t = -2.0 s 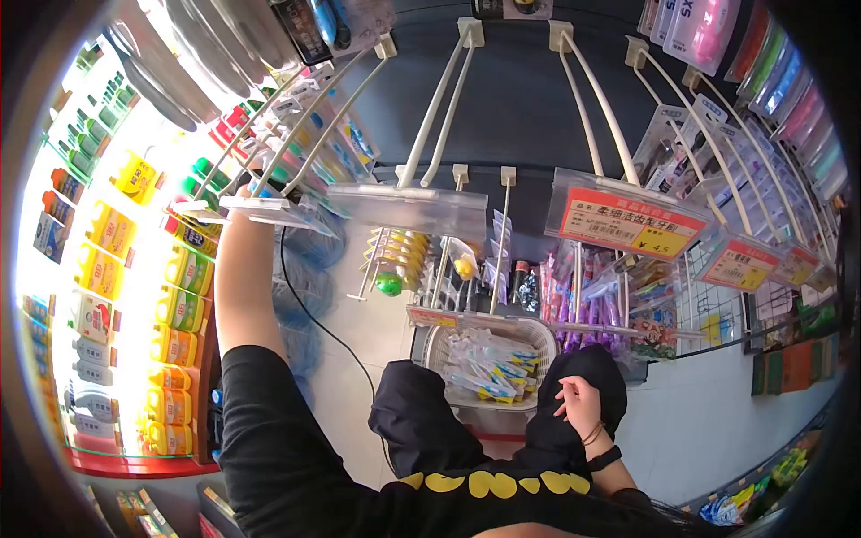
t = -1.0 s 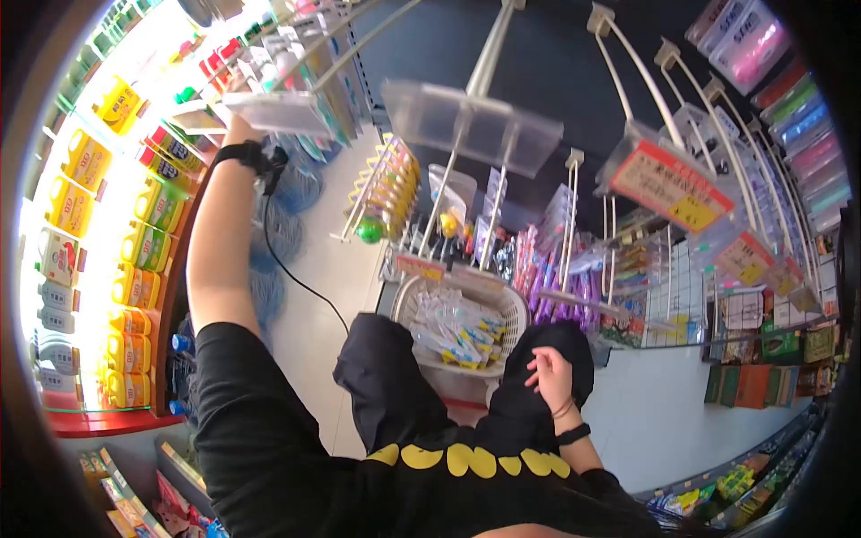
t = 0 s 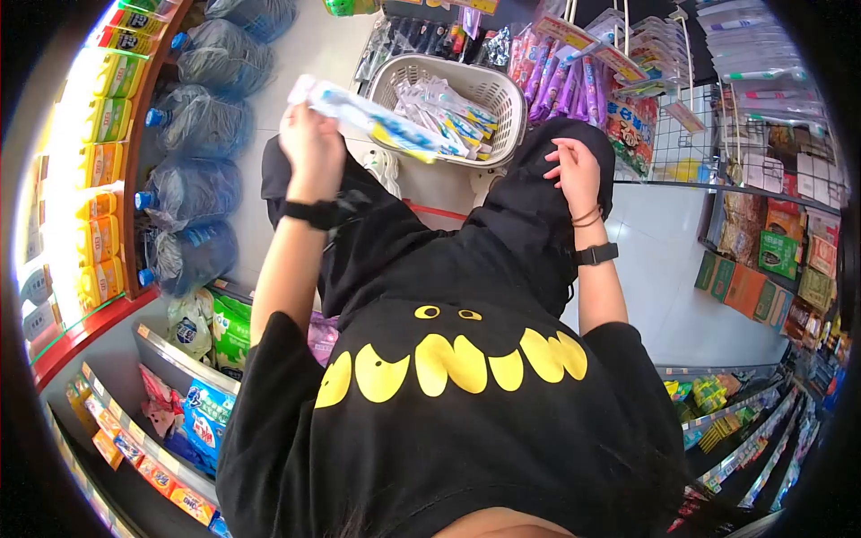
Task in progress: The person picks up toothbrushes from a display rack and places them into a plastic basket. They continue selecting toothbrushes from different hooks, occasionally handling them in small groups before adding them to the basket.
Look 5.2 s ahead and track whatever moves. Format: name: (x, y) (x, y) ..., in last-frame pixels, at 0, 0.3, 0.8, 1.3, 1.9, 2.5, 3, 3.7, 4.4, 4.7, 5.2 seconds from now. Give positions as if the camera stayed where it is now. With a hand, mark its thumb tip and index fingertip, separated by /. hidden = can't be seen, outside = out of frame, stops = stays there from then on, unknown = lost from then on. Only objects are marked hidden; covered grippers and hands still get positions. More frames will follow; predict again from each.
beige plastic basket: (447, 112) (447, 112) (447, 112) (445, 115) (447, 120) (438, 113) (419, 117) (473, 239) (486, 182) (488, 186) (484, 196)
blue toothbrush in white-backed pack: (366, 118) (423, 117) (446, 104) (507, 230) stops
left hand: (304, 99)/(309, 87) (383, 98)/(381, 98) (427, 107)/(419, 107) (370, 100)/(352, 103) (382, 130)/(382, 132) (373, 135)/(376, 133) (316, 148)/(323, 143) (296, 324)/(312, 289) (371, 266)/(377, 263) (365, 261)/(369, 251) (362, 244)/(366, 239)
right hand: (562, 145)/(554, 143) (573, 160)/(565, 156) (567, 132)/(559, 130) (572, 128)/(564, 124) (603, 151)/(594, 146) (609, 174)/(600, 167) (607, 183)/(598, 175) (633, 178)/(640, 116) (522, 98)/(527, 77) (518, 98)/(525, 80) (525, 86)/(524, 70)

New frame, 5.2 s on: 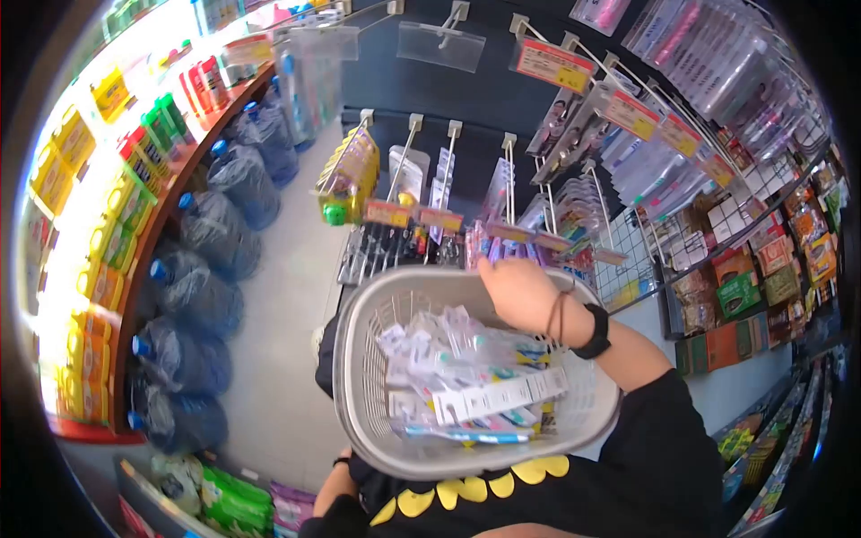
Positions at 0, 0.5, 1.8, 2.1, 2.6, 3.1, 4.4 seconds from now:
beige plastic basket: (474, 373) (461, 375) (398, 346) (407, 335) (414, 347) (422, 358) (413, 322)
left hand: (373, 427)/(373, 423) (355, 414)/(357, 415) (298, 390)/(285, 358) (320, 283)/(312, 242) (445, 217)/(442, 205) (421, 195)/(420, 187) (443, 224)/(446, 218)
right hand: (493, 289)/(491, 278) (463, 255)/(465, 245) (445, 281)/(444, 276) (457, 260)/(454, 256) (420, 267)/(426, 262) (396, 249)/(417, 243) (391, 296)/(405, 285)

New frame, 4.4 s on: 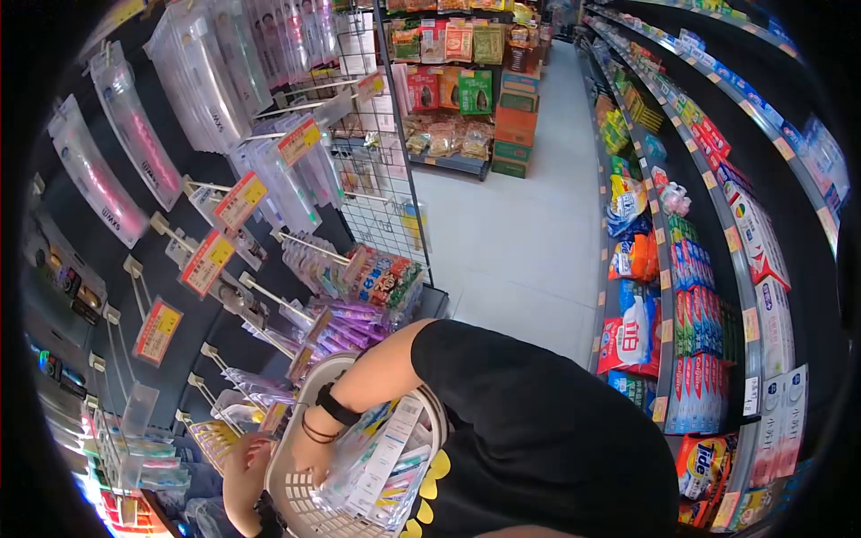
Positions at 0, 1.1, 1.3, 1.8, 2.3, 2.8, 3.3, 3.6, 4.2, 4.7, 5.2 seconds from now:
beige plastic basket: (357, 455) (376, 454) stops
purple toothbrush in clear pack: hidden (248, 449) (235, 425) (224, 408) (195, 391) (201, 374) (192, 352) stops
green toothbrush in clear pack: hidden hidden hidden (242, 384) (273, 448) (275, 444) (265, 446) (241, 401) (221, 412) (194, 420) (182, 427)
left hand: (265, 448)/(262, 440) (191, 443)/(213, 436) (231, 447)/(248, 436) (247, 430)/(250, 421) (211, 400)/(214, 393) (210, 377)/(216, 379) (228, 387)/(217, 381) (248, 417)/(241, 398) (242, 421)/(244, 412) (190, 427)/(194, 416) (170, 427)/(166, 413)
right hand: (317, 485)/(315, 467) (209, 417)/(199, 398) (206, 386)/(202, 365) (219, 371)/(213, 340) (276, 460)/(249, 452) (286, 450)/(252, 448) (274, 456)/(246, 451) (228, 407)/(224, 376) (227, 430)/(205, 393) (248, 429)/(225, 405) (254, 437)/(233, 420)

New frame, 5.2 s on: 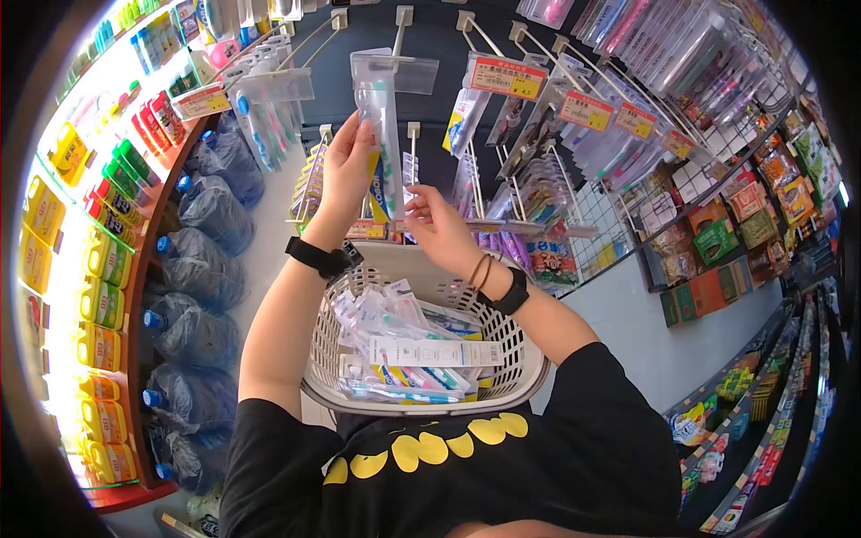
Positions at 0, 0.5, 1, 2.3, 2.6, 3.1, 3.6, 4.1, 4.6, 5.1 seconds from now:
beige plastic basket: (425, 331) (425, 331) (425, 331) (414, 340) (410, 337) stops
blue toothbrush in white-backed pack: (436, 352) (436, 352) (436, 352) (398, 371) (407, 317) (429, 197) (420, 184) (348, 163) (324, 147) (328, 140)
left hand: (368, 123)/(371, 112) (366, 126)/(365, 113) (373, 129)/(366, 110) (398, 226)/(400, 226) (396, 219)/(399, 219) (402, 177)/(417, 184) (403, 202)/(400, 191) (353, 176)/(349, 171) (326, 154)/(323, 150) (332, 148)/(326, 139)
right hand: (408, 223)/(412, 192) (407, 222)/(410, 192) (402, 244)/(398, 221) (417, 387)/(420, 351) (421, 357)/(419, 348) (434, 190)/(428, 180) (415, 213)/(407, 209) (415, 217)/(406, 217) (402, 229)/(393, 229) unknown

